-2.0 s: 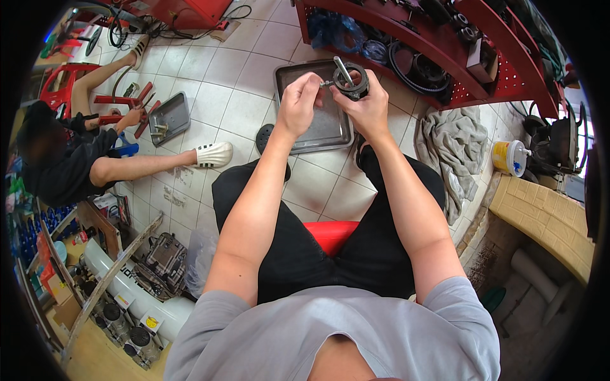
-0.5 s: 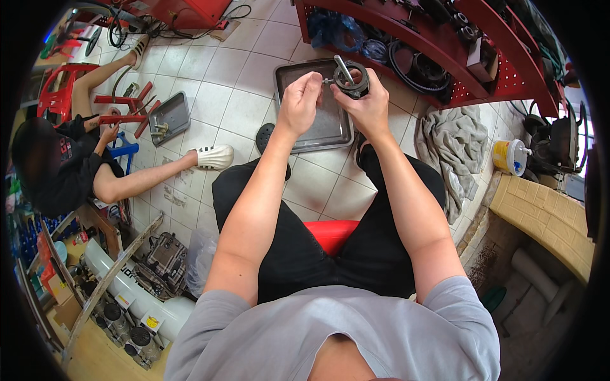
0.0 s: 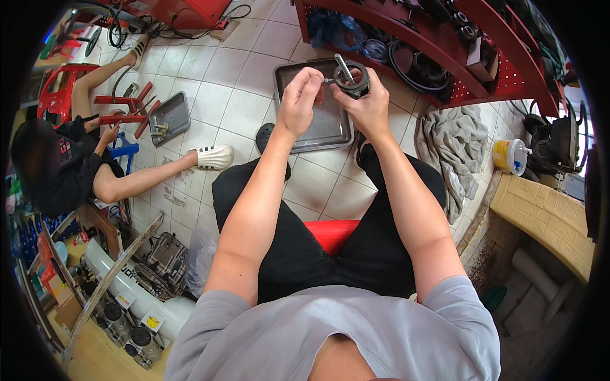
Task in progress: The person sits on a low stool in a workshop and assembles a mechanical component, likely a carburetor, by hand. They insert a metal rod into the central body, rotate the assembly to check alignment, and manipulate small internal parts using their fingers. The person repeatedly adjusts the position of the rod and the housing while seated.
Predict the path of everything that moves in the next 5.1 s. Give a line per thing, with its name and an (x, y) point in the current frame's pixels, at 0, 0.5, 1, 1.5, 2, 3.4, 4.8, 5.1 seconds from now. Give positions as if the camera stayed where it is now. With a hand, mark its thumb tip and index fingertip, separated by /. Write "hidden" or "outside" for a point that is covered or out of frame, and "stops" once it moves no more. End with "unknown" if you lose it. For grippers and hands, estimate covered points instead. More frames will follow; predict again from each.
dark cylindrical metal housing with rod: (352, 79) (353, 79) (351, 79) (349, 81) (349, 80) (345, 78) (339, 86) (341, 88)
left hand: (316, 77)/(321, 87) (313, 75)/(322, 86) (314, 74)/(321, 86) (314, 78)/(321, 86) (311, 79)/(318, 83) (313, 78)/(321, 75) stops
right hand: (336, 92)/(350, 76) (336, 91)/(351, 76) (335, 92)/(350, 76) (335, 93)/(349, 76) (335, 92)/(350, 75) (333, 94)/(349, 84) (338, 100)/(344, 89) (340, 99)/(346, 89)

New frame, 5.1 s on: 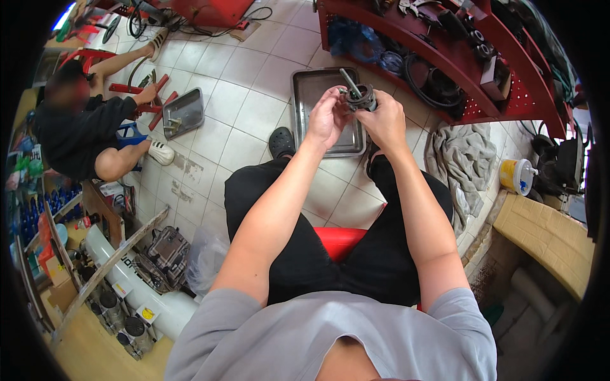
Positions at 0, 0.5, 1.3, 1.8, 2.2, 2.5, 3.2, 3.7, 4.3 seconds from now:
left hand: (333, 89)/(342, 87) (334, 88)/(348, 90) (328, 85)/(343, 90) (329, 90)/(348, 93) (335, 97)/(344, 95) (337, 98)/(346, 98) (331, 92)/(352, 95) (337, 94)/(346, 112) (338, 93)/(351, 99)

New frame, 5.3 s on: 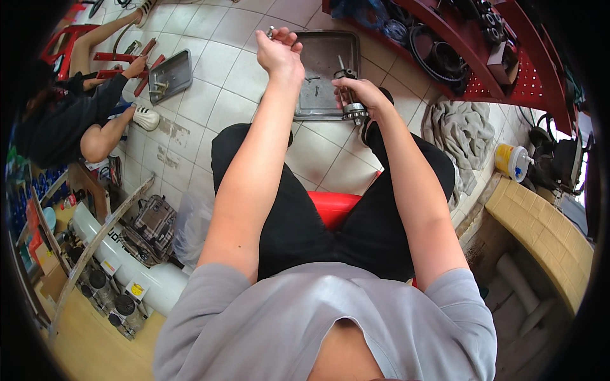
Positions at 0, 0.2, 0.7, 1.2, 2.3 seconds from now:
dark cylindrical metal housing with rod: (350, 96) (352, 97) (342, 104) (335, 97) (345, 84)
small silver bolt: (271, 32) (272, 36) (275, 29) (280, 26) (293, 20)
left hand: (256, 34)/(275, 33) (261, 38)/(276, 36) (263, 30)/(278, 30) (266, 26)/(283, 26) (273, 16)/(288, 19)
right hand: (335, 81)/(337, 90) (340, 79)/(341, 87) (328, 95)/(332, 101) (320, 98)/(325, 94) (328, 77)/(333, 76)

